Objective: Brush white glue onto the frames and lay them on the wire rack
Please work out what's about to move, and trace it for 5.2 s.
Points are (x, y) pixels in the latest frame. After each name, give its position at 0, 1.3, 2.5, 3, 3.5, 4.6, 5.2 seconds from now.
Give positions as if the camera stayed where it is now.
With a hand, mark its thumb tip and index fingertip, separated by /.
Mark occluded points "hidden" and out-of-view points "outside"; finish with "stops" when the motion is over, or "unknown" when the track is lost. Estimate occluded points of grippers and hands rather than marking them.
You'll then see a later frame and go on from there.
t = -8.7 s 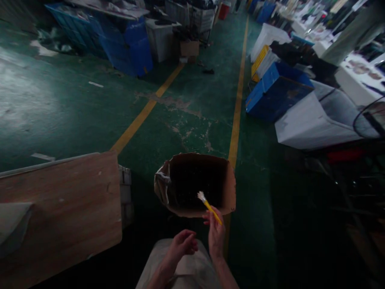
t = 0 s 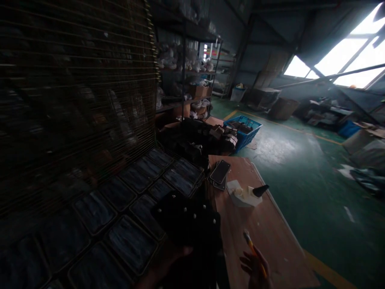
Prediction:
yellow-handled glue brush: (253, 247) (212, 161) (200, 157) (200, 155) (201, 157) (195, 160) (198, 166)
black rectangular frame with pale rim: hidden (186, 171) (183, 167) (179, 163) (182, 166) (184, 167) (184, 175)
stack of black rectangular frames: (188, 225) (186, 178) stops
left hand: (191, 249)/(188, 227) (180, 173)/(185, 172) (181, 166)/(179, 169) (176, 162)/(175, 165) (176, 164)/(175, 167) (183, 161)/(179, 163) (183, 170)/(181, 173)
right hand: (253, 255)/(252, 245) (212, 165)/(212, 163) (196, 161)/(197, 162) (197, 160)/(198, 159) (200, 162)/(200, 161) (193, 165)/(192, 164) (197, 173)/(194, 170)

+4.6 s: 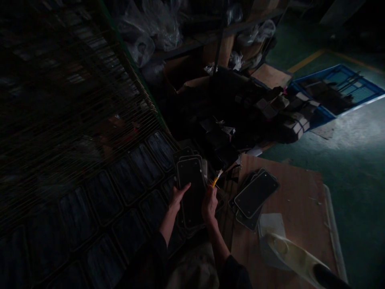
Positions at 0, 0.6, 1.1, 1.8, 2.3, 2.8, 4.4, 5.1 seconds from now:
yellow-handled glue brush: (215, 181) (216, 198) (262, 249) outside (305, 281) (291, 264) (290, 264) (199, 190)
black rectangular frame with pale rim: (192, 191) (189, 209) stops
left hand: (191, 183)/(186, 179) (187, 202)/(184, 199) (190, 207)/(178, 197) (183, 240)/(176, 236) (187, 243)/(178, 241) (189, 243)/(181, 244) (188, 236)/(178, 241) (184, 238)/(177, 243)
right hand: (209, 193)/(207, 186) (210, 217)/(208, 206) (274, 262)/(267, 249) outside unknown

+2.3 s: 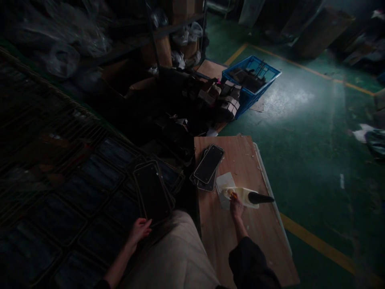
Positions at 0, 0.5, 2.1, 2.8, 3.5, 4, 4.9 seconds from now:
yellow-handled glue brush: (237, 202) (232, 199) (225, 196) (146, 170) (157, 207) (142, 181) (129, 177)
black rectangular frame with pale rim: (153, 193) (152, 193) (157, 193) (163, 189) stops
left hand: (154, 218)/(147, 221) (155, 216)/(148, 221) (151, 211)/(145, 219) (149, 215)/(145, 221) (147, 216)/(145, 221) (146, 216)/(144, 222) (145, 218)/(143, 222)

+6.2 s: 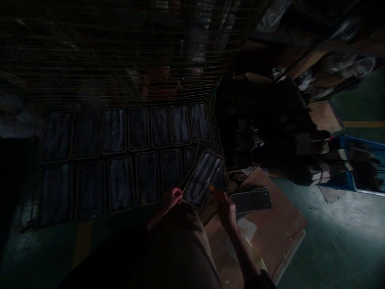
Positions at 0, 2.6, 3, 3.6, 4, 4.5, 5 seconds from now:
yellow-handled glue brush: (212, 189) hidden (215, 183) (209, 181) (212, 177) (213, 177) (190, 212)
black rectangular frame with pale rim: (203, 177) (46, 199) stops

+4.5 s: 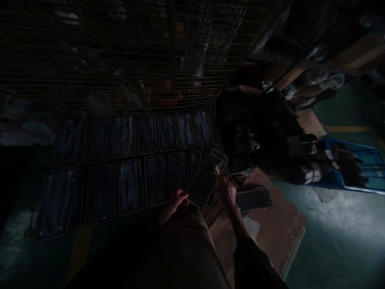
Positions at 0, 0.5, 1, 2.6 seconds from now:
yellow-handled glue brush: (219, 174) (200, 207) (220, 169) (221, 168)
right hand: (222, 183)/(218, 178) (206, 216)/(200, 212) (222, 174)/(219, 170) (224, 175)/(220, 171)

